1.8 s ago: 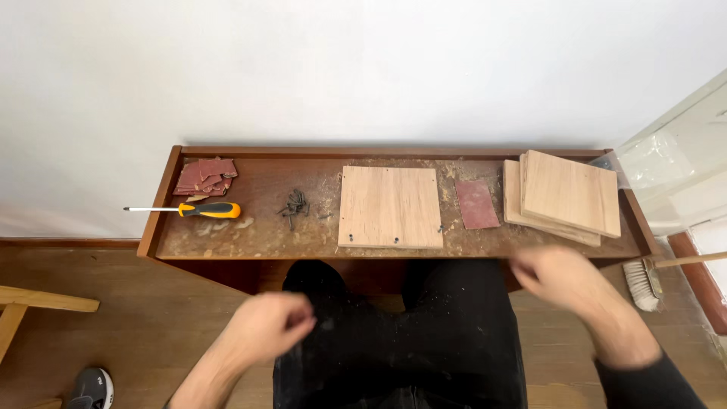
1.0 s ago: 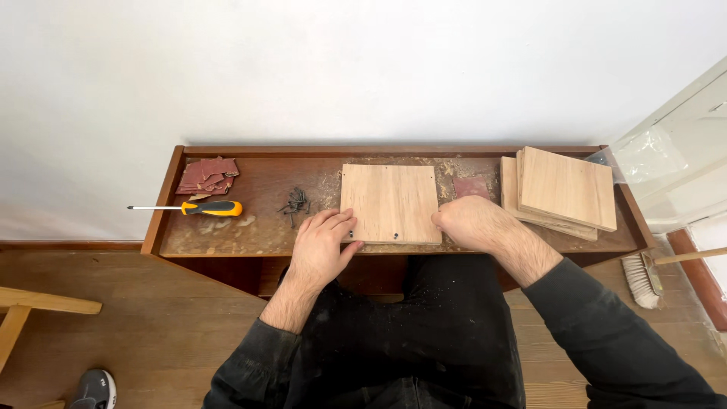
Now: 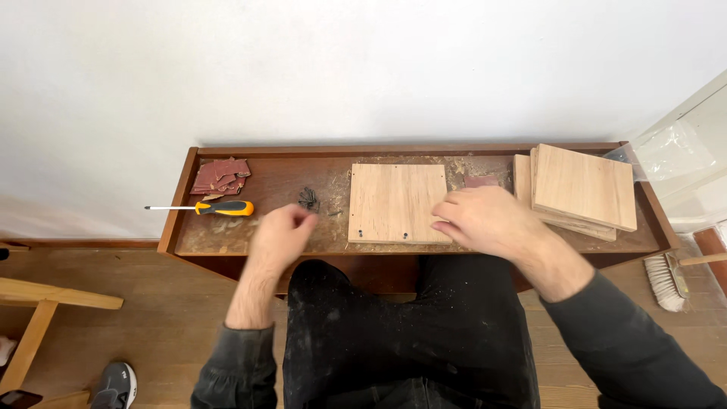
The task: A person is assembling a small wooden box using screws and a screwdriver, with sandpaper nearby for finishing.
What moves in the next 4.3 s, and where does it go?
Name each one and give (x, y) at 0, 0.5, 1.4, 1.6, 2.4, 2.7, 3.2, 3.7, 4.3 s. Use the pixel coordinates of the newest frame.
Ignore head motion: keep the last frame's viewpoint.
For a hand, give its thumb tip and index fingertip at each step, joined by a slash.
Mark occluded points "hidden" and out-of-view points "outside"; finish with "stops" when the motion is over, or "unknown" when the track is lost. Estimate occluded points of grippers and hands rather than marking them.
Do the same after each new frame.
left hand: (319, 219)/(314, 225) (350, 204)/(357, 205) (360, 246)/(358, 233) (359, 244)/(358, 234) (358, 245)/(357, 235) (352, 244)/(356, 234) (333, 212)/(329, 213) (336, 210)/(330, 211) (345, 195)/(335, 178)
right hand: (434, 226)/(444, 221) (355, 208)/(362, 206) (359, 209)/(364, 208) (360, 212)/(365, 212) (362, 216)/(371, 212) (361, 212)/(371, 212) (367, 183)/(379, 185) (361, 180)/(367, 182) (354, 169)/(354, 168)

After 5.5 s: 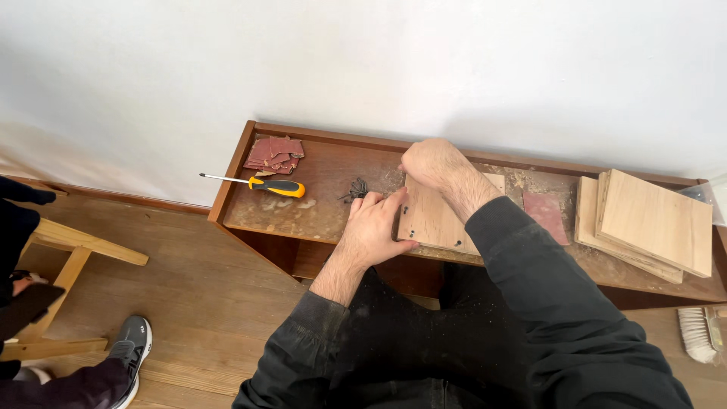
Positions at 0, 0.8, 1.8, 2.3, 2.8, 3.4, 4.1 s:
small black screw: hidden hidden hidden hidden (415, 178) (453, 163) (453, 164)
left hand: (415, 247)/(404, 191) (415, 247)/(404, 194) (356, 204)/(348, 200) (350, 198)/(346, 197) (411, 188)/(405, 184) (413, 251)/(407, 198) (410, 250)/(405, 198)
right hand: (412, 168)/(422, 175) (412, 174)/(422, 174) (419, 188)/(420, 190) (440, 178)/(440, 178) (422, 182)/(426, 182) (453, 164)/(450, 165) (452, 167)/(450, 166)

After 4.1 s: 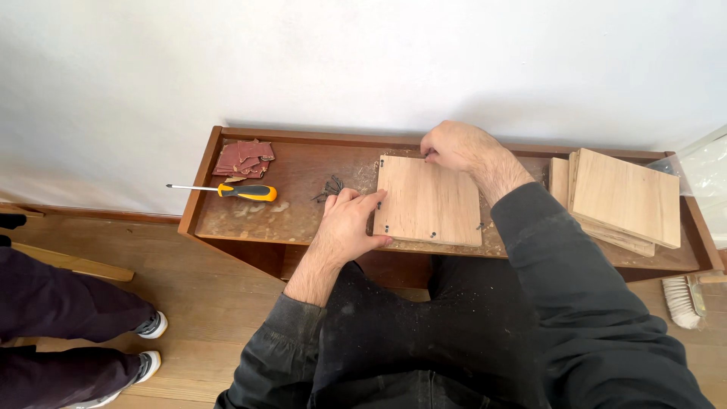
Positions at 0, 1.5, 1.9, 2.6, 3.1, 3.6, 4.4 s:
small black screw: hidden hidden (419, 184) (475, 170) hidden hidden hidden
left hand: (390, 245)/(383, 193) (337, 191)/(334, 190) (424, 194)/(419, 192) (393, 248)/(385, 189) (388, 243)/(382, 194) stops
right hand: (428, 159)/(426, 158) (474, 187)/(467, 182) (426, 192)/(426, 184) (478, 172)/(475, 169) (472, 174)/(481, 176) stops

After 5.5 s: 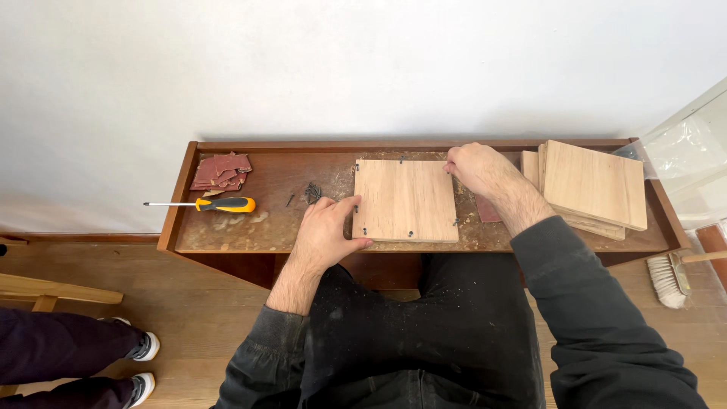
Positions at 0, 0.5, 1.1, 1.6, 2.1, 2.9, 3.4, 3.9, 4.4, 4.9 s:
square plywood panel with drilled holes: (404, 201) (404, 201) (403, 204) (406, 174) (404, 172) (406, 171) (407, 184) (405, 186) (414, 192) (413, 196)
small black screw: (456, 223) (456, 223) (452, 229) (455, 209) (455, 201) hidden hidden hidden hidden hidden
small black screw: (357, 167) (357, 167) (353, 157) (349, 148) (348, 155) hidden hidden hidden hidden hidden
small black screw: (401, 161) (401, 161) (402, 164) (405, 136) (403, 138) hidden hidden hidden hidden hidden
small black screw: (449, 172) (449, 170) (450, 175) (465, 150) (463, 145) hidden hidden hidden hidden hidden
left hand: (369, 247)/(358, 200) (377, 245)/(358, 199) (365, 165)/(355, 174) (348, 157)/(347, 151) (347, 168)/(344, 156) (315, 206)/(342, 186) (298, 203)/(325, 197) (347, 195)/(320, 193) (353, 195)/(338, 194) (369, 195)/(368, 199)
right hand: (447, 169)/(453, 171) (454, 152)/(464, 177) (452, 197)/(451, 206) (465, 185)/(461, 170) (463, 181)/(464, 158) (486, 165)/(456, 170) (466, 188)/(474, 177) (461, 192)/(470, 178) (467, 183)/(465, 182) (472, 186)/(468, 187)

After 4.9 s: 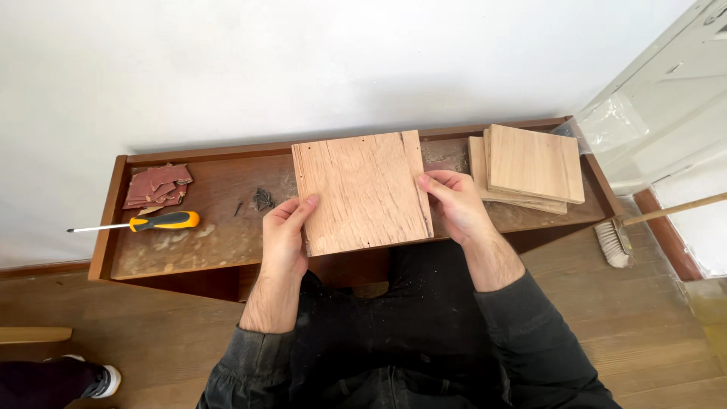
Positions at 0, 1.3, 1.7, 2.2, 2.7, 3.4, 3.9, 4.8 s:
square plywood panel with drilled holes: (362, 192) (344, 203) (352, 205) (356, 206) (357, 210) (370, 223) (348, 197) (323, 195)
plain plywood panel: (535, 164) (540, 152) (488, 152) (470, 165) (458, 168) (398, 115) (442, 116) (492, 176)
left hand: (317, 196)/(318, 200) (300, 209)/(300, 211) (308, 212)/(306, 214) (309, 217)/(309, 219) (310, 217)/(310, 219) (323, 224)/(323, 227) (315, 219)/(315, 224) (308, 231)/(307, 236)
right hand: (419, 176)/(417, 178) (575, 152)/(580, 158) (510, 178)/(514, 159) (474, 202)/(485, 182) (480, 197)/(482, 177) (428, 148)/(442, 120) (455, 162)/(475, 143) (510, 198)/(528, 200)

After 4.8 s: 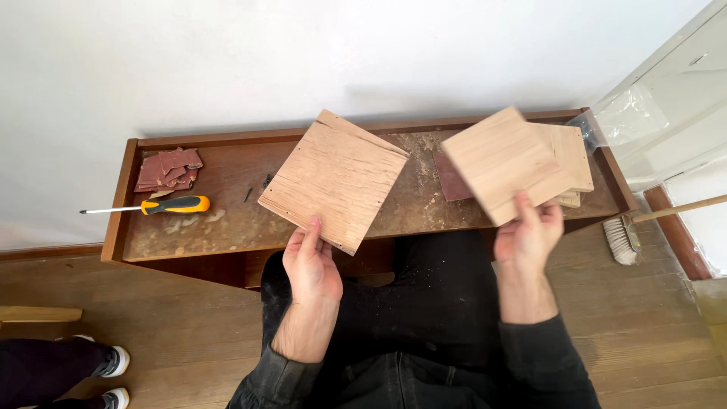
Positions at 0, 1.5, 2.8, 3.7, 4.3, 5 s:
square plywood panel with drilled holes: (334, 181) (390, 171) (381, 208) (391, 206) stops
plain plywood panel: (505, 165) (543, 161) (539, 156) (482, 155) stops
left hand: (318, 216)/(316, 221) (281, 230)/(356, 213) (344, 216)/(343, 204) (353, 219)/(347, 206) stops
right hand: (522, 189)/(540, 191) (440, 184)/(432, 163) (534, 161)/(578, 143) (522, 141)/(512, 146) (523, 145)/(514, 151) (525, 146)/(515, 153)

